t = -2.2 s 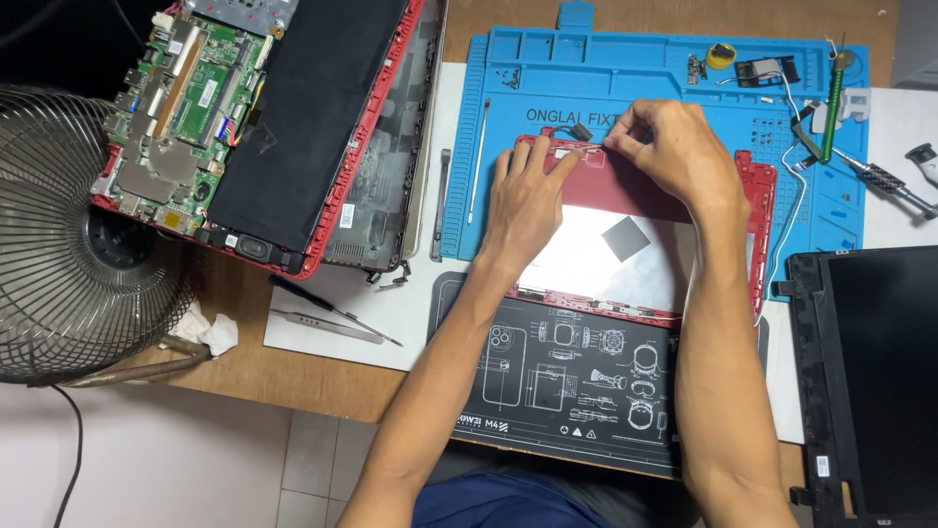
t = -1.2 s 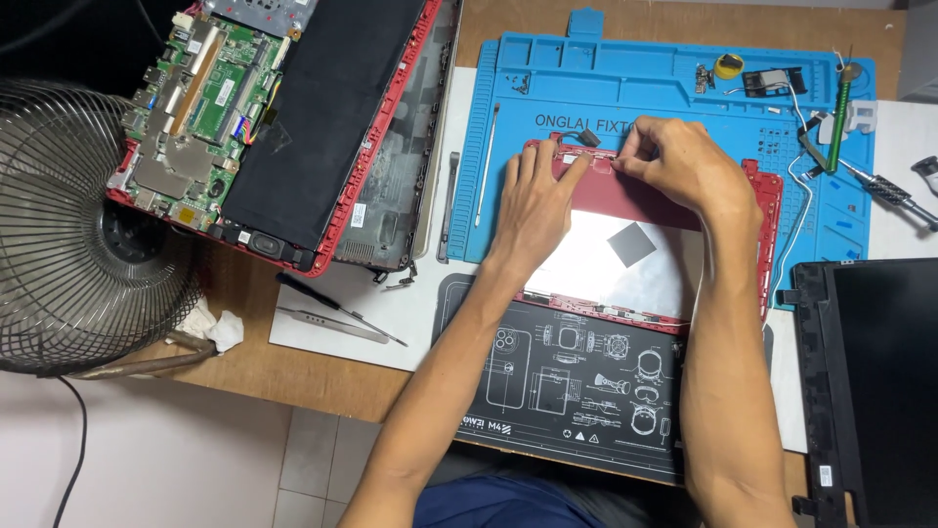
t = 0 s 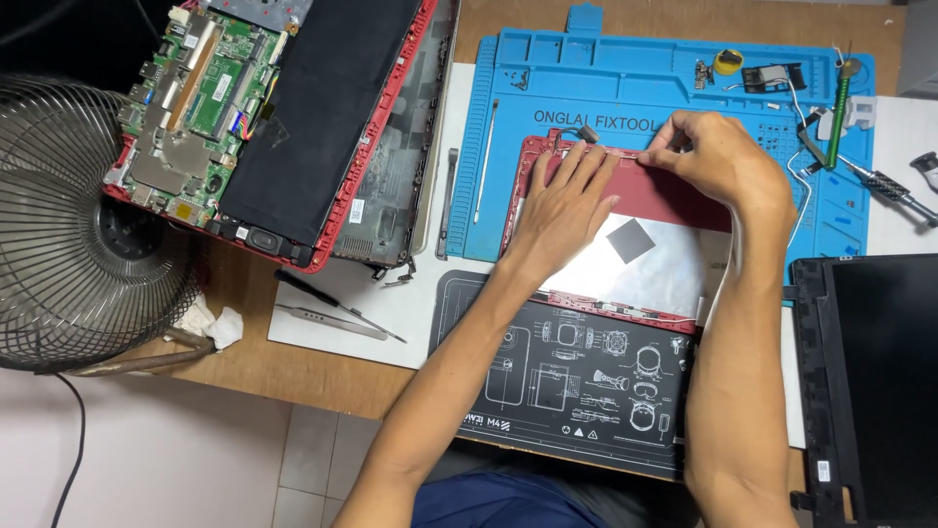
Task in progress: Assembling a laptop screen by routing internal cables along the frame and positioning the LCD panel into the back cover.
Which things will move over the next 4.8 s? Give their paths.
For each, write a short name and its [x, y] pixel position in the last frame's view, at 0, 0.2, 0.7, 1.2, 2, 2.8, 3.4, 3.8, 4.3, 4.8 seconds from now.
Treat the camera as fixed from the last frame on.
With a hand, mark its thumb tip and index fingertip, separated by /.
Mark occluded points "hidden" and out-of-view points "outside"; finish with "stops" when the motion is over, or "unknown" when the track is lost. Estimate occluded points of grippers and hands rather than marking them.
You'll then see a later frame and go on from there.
left hand: [616, 198]/[615, 153] [617, 200]/[614, 153] [630, 206]/[623, 155] [636, 200]/[630, 151] stops
right hand: [648, 153]/[656, 163] [652, 153]/[654, 162] [654, 150]/[658, 158] [654, 149]/[657, 157] [652, 149]/[654, 157] [662, 143]/[663, 160] stops

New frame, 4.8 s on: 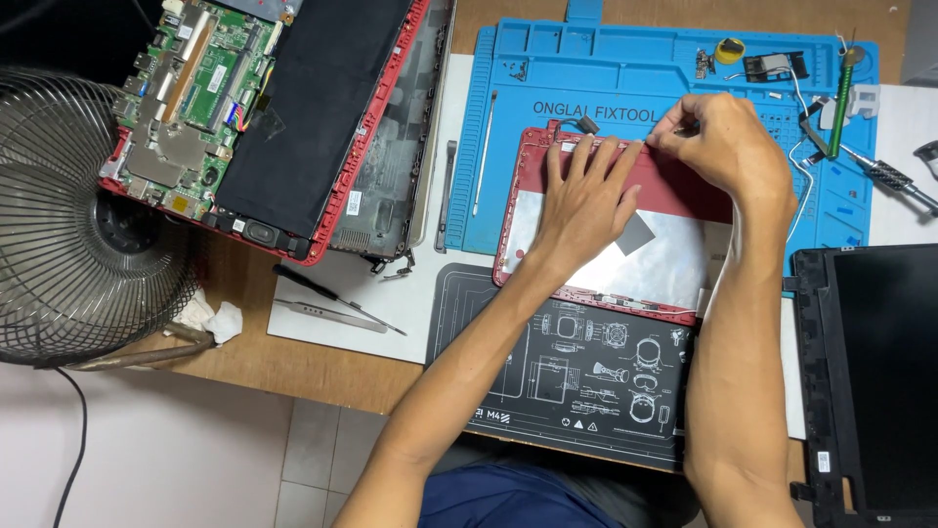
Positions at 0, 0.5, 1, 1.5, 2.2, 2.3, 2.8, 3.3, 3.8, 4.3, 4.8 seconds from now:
left hand: [636, 186]/[635, 142] [637, 187]/[627, 145] [636, 188]/[628, 150] [634, 186]/[627, 153] [630, 186]/[633, 152] [631, 187]/[632, 153] [633, 186]/[629, 155] [631, 186]/[629, 154] [633, 187]/[631, 154] [636, 192]/[634, 154] [633, 194]/[639, 162]
right hand: [666, 139]/[661, 149] [665, 133]/[664, 146] [661, 134]/[663, 144] [662, 134]/[661, 146] [656, 139]/[656, 150] [660, 143]/[656, 152] [652, 148]/[658, 158] [667, 151]/[666, 145] [650, 126]/[675, 152] [650, 121]/[674, 150] [661, 130]/[670, 158]

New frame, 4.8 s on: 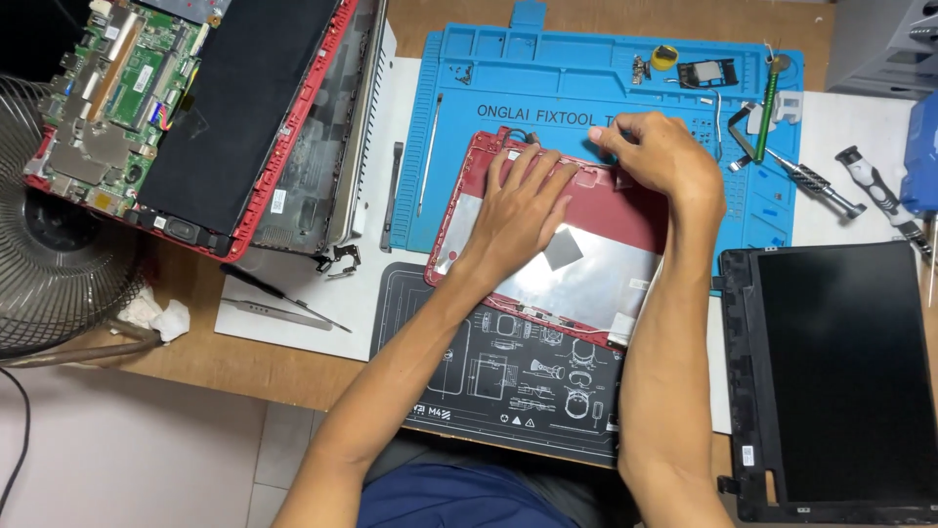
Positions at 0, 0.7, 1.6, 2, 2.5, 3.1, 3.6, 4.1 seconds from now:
red laptop screen back cover with silver foil lining: [564, 242] [560, 240] [576, 130] [580, 110] [586, 131] stops
left hand: [568, 196]/[574, 165] [561, 194]/[571, 166] [513, 152]/[506, 110] [502, 156]/[487, 102] [484, 170]/[491, 103] [491, 181]/[509, 131] [496, 193]/[520, 156] [496, 197]/[520, 163]
right hand: [594, 134]/[605, 161] [582, 151]/[610, 187] [652, 106]/[664, 77] [655, 103]/[674, 87] [642, 130]/[680, 119] [616, 180]/[654, 133] [531, 224]/[535, 210] [521, 243]/[528, 239]

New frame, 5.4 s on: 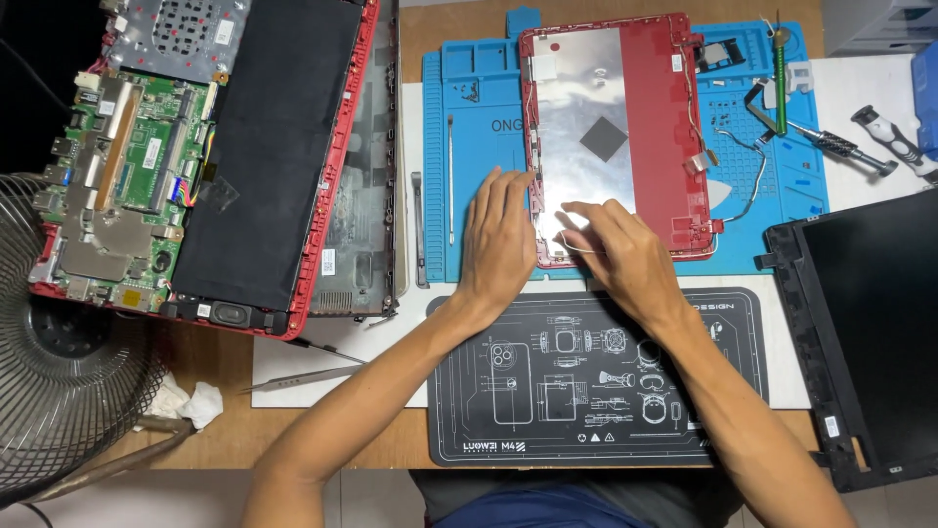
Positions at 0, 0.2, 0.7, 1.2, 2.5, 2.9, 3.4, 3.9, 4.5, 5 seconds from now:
right hand: [561, 235]/[561, 214] [554, 239]/[554, 219] [551, 233]/[538, 221] [550, 236]/[540, 226] [554, 241]/[545, 233] [556, 240]/[546, 233] stops

